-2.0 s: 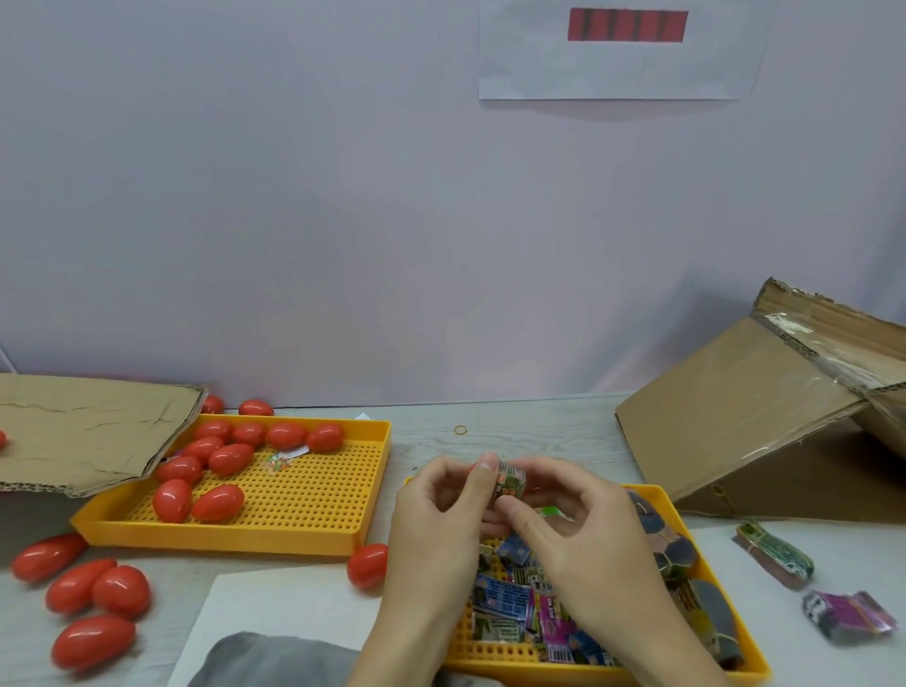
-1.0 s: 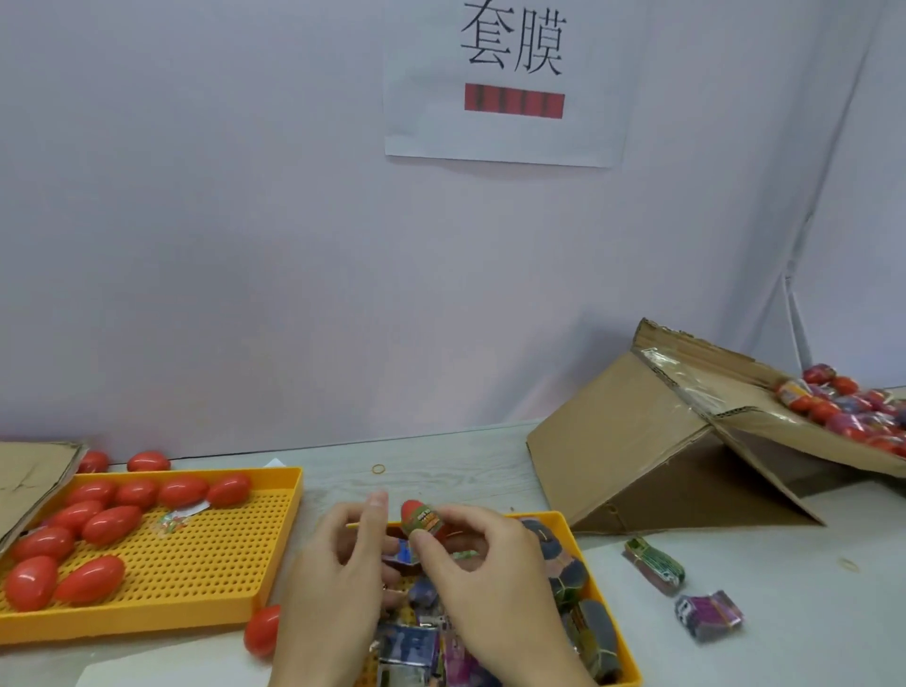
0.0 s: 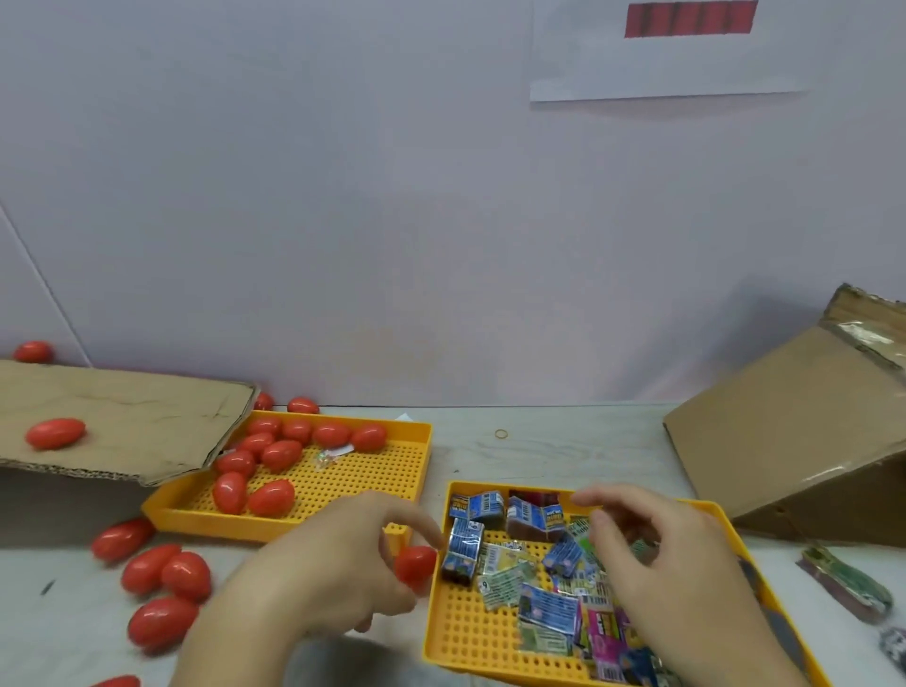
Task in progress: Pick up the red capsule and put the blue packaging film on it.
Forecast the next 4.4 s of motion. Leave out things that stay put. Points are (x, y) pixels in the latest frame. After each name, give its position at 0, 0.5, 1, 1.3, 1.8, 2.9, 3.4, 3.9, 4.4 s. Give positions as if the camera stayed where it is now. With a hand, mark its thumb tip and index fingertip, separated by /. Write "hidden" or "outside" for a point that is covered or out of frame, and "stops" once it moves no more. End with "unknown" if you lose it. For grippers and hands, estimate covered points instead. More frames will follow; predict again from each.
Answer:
red capsule: (415, 565) (414, 563) (527, 500) (486, 473) (504, 504) (506, 509) (496, 498) (501, 503) (524, 515)
blue packaging film: (563, 558) (566, 563) (577, 560) (572, 560) (584, 542) (587, 523) (568, 520) (596, 498) (588, 483)
left hand: (416, 591)/(451, 543) (431, 569)/(438, 548) (571, 511)/(544, 505) (513, 468)/(504, 468) (549, 499)/(553, 505) (577, 519)/(563, 524) (548, 490)/(557, 490) (566, 500)/(554, 501) (580, 509)/(559, 508)
right hand: (583, 517)/(564, 520) (541, 561)/(546, 541) (599, 500)/(592, 514) (552, 551)/(558, 564) (588, 499)/(579, 528) (576, 536)/(586, 495) (579, 533)/(563, 508) (602, 490)/(589, 495) (599, 498)/(575, 485)

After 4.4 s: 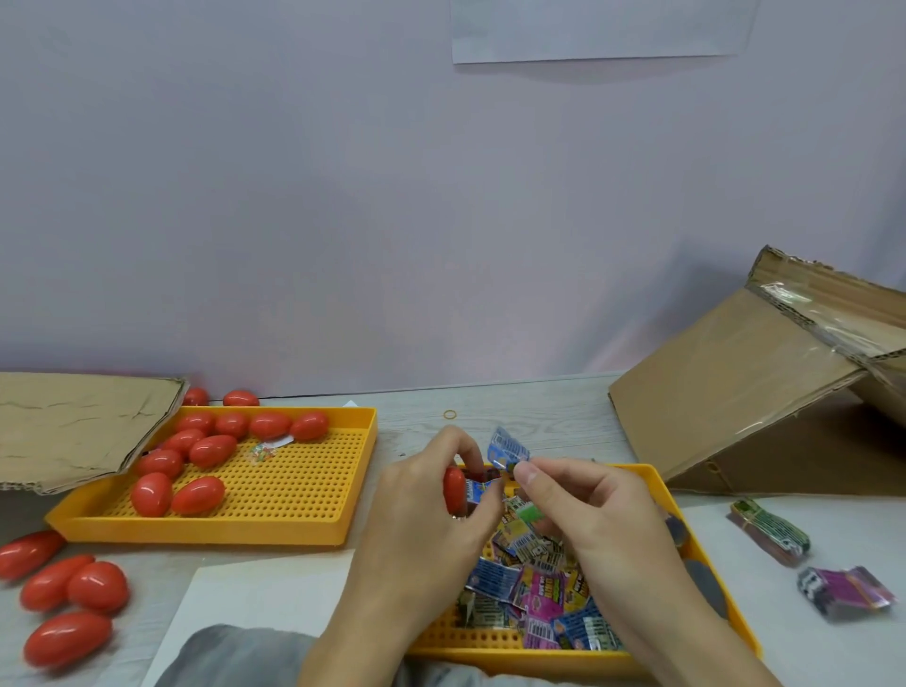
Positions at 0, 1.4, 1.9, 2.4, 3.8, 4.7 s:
red capsule: (454, 490) (462, 504) (444, 489) (427, 474) (472, 476) (487, 485)
blue packaging film: (507, 450) (493, 486) (495, 482) (479, 466) (496, 458) (510, 479)
left hand: (512, 479)/(489, 480) (497, 488)/(510, 498) (489, 468)/(496, 487) (469, 449)/(490, 462) (495, 469)/(482, 461) (513, 499)/(503, 455)
right hand: (525, 466)/(504, 456) (504, 463)/(495, 463) (506, 461)/(496, 457) (496, 462)/(476, 487) (517, 463)/(508, 451) (515, 469)/(515, 473)

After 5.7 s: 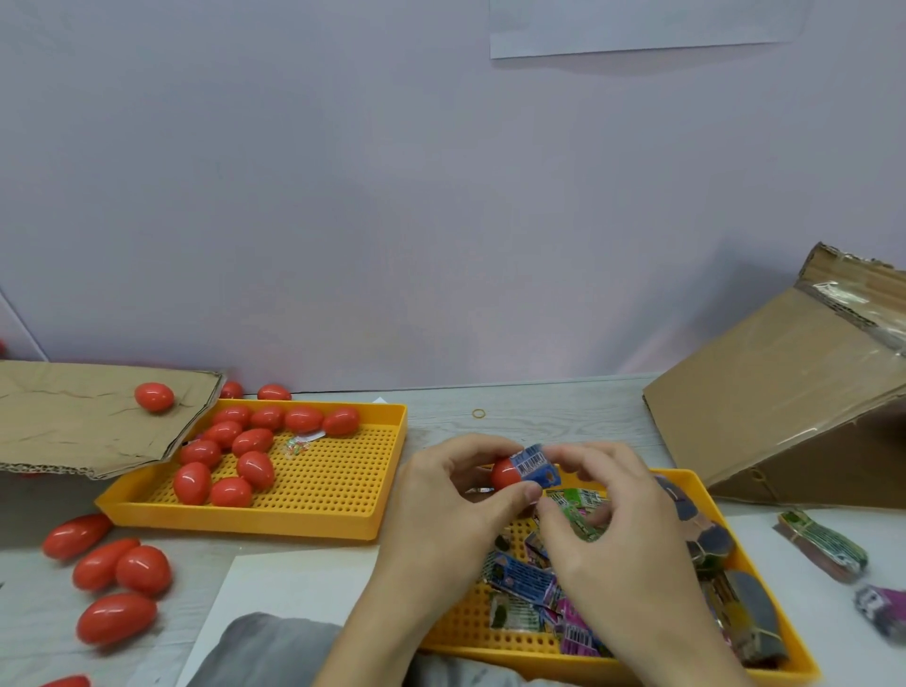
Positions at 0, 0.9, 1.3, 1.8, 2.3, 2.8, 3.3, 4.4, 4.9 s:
red capsule: (514, 473) (528, 473) (524, 483) (518, 482) (530, 490) (536, 481) (526, 469) (899, 241) hidden
left hand: (541, 492)/(533, 455) (554, 465)/(534, 462) (518, 448)/(560, 479) (510, 445)/(567, 489) (544, 459)/(571, 505) (542, 452)/(579, 477) (509, 450)/(548, 476) (456, 430)/(471, 441) (335, 432)/(347, 428)
right hand: (528, 493)/(535, 455) (506, 511)/(517, 458) (497, 508)/(508, 441) (499, 508)/(509, 439) (511, 512)/(506, 448) (511, 511)/(510, 447) (509, 493)/(521, 431) (888, 211)/(831, 257) (496, 490)/(475, 487)

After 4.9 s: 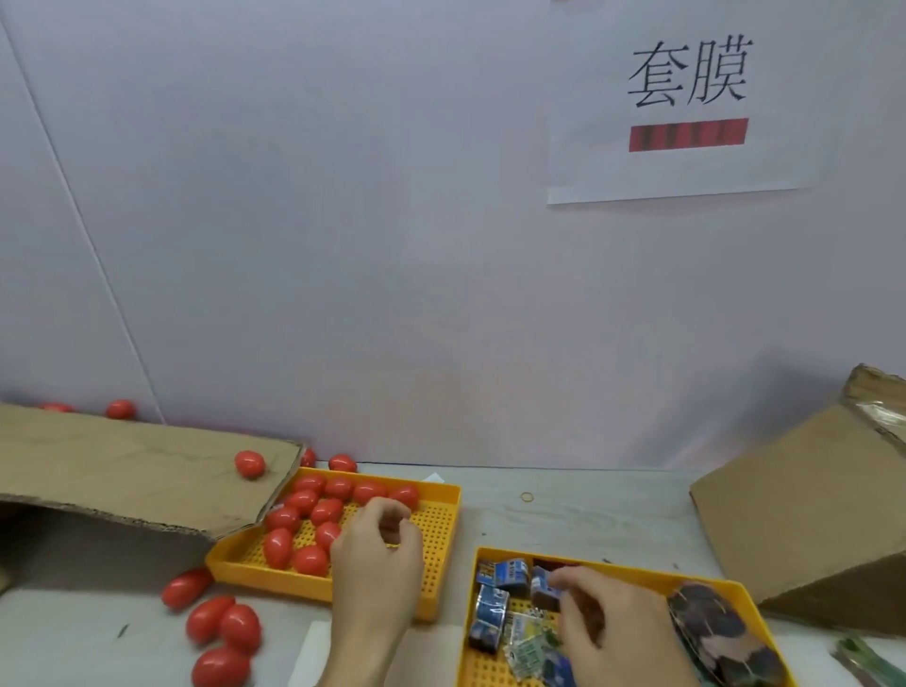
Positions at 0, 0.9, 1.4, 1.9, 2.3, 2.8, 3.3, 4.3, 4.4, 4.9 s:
red capsule: (403, 497) (444, 484) (497, 564) (507, 552) (514, 552) (541, 592) (532, 577) (549, 588) (546, 586) (558, 601)
blue packaging film: (558, 671) (558, 671) (570, 668) (558, 667) (560, 662) (599, 575) (583, 584) (592, 600) (590, 600) (601, 586)
left hand: (404, 515)/(416, 514) (452, 478)/(448, 453) (501, 561)/(511, 525) (504, 557)/(523, 525) (521, 542)/(543, 529) (613, 591)/(607, 592) (566, 567)/(602, 568) (585, 579)/(608, 578) (576, 584)/(606, 579) (610, 589)/(610, 589)
right hand: (548, 588)/(529, 584) (581, 627)/(559, 622) (544, 679)/(567, 664) (542, 682)/(559, 671) (543, 650)/(569, 662) (596, 574)/(597, 537) (592, 585)/(588, 534) (595, 574)/(584, 604) (593, 576)/(579, 600) (607, 567)/(590, 572)

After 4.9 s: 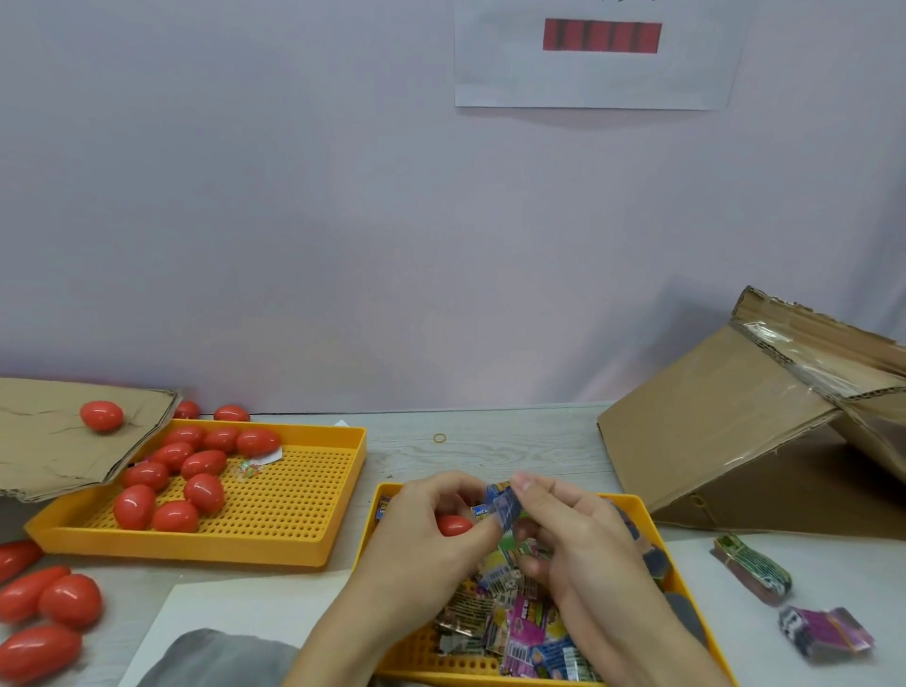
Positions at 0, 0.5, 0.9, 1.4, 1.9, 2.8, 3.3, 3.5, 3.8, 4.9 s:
red capsule: (454, 525) (436, 507) (445, 517) (433, 508) (453, 520) (474, 486) (477, 505) (473, 489) (483, 498) (476, 492)
blue packaging film: (501, 507) (487, 507) (502, 503) (488, 505) (507, 493) (519, 477) (499, 491) (493, 484) (504, 498) (495, 481)
left hand: (509, 507)/(509, 507) (480, 483)/(492, 522) (500, 495)/(510, 522) (479, 484)/(493, 508) (475, 472)/(491, 481) (479, 472)/(484, 466) (486, 478)/(502, 491) (492, 491)/(493, 478) (508, 518)/(500, 478) (496, 492)/(501, 474)
right hand: (504, 483)/(489, 493) (492, 491)/(471, 496) (507, 487)/(487, 492) (494, 488)/(479, 502) (513, 481)/(503, 499) (525, 473)/(516, 475) (504, 490)/(504, 481) (499, 497)/(498, 481) (510, 476)/(504, 485) (502, 489)/(498, 471)

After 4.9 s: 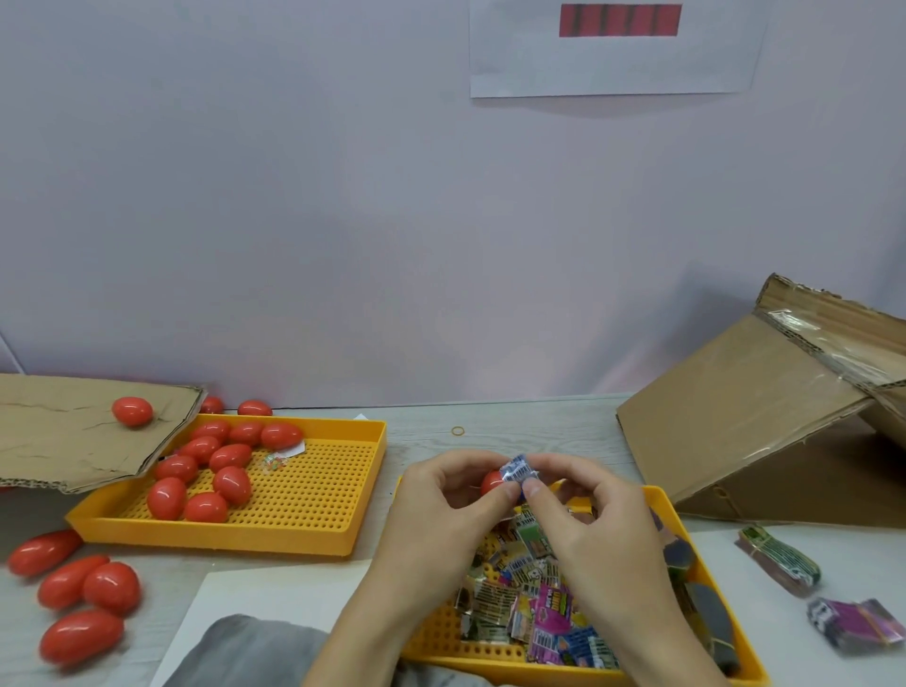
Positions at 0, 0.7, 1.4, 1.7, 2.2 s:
blue packaging film: (517, 472) (512, 471) (502, 483) (505, 480) (514, 473)
left hand: (518, 483)/(523, 465) (512, 473)/(509, 469) (494, 457)/(508, 458) (492, 454)/(504, 454) (513, 470)/(513, 469)
right hand: (524, 480)/(520, 462) (483, 502)/(496, 464) (472, 511)/(485, 470) (477, 505)/(486, 460) (492, 502)/(501, 446)

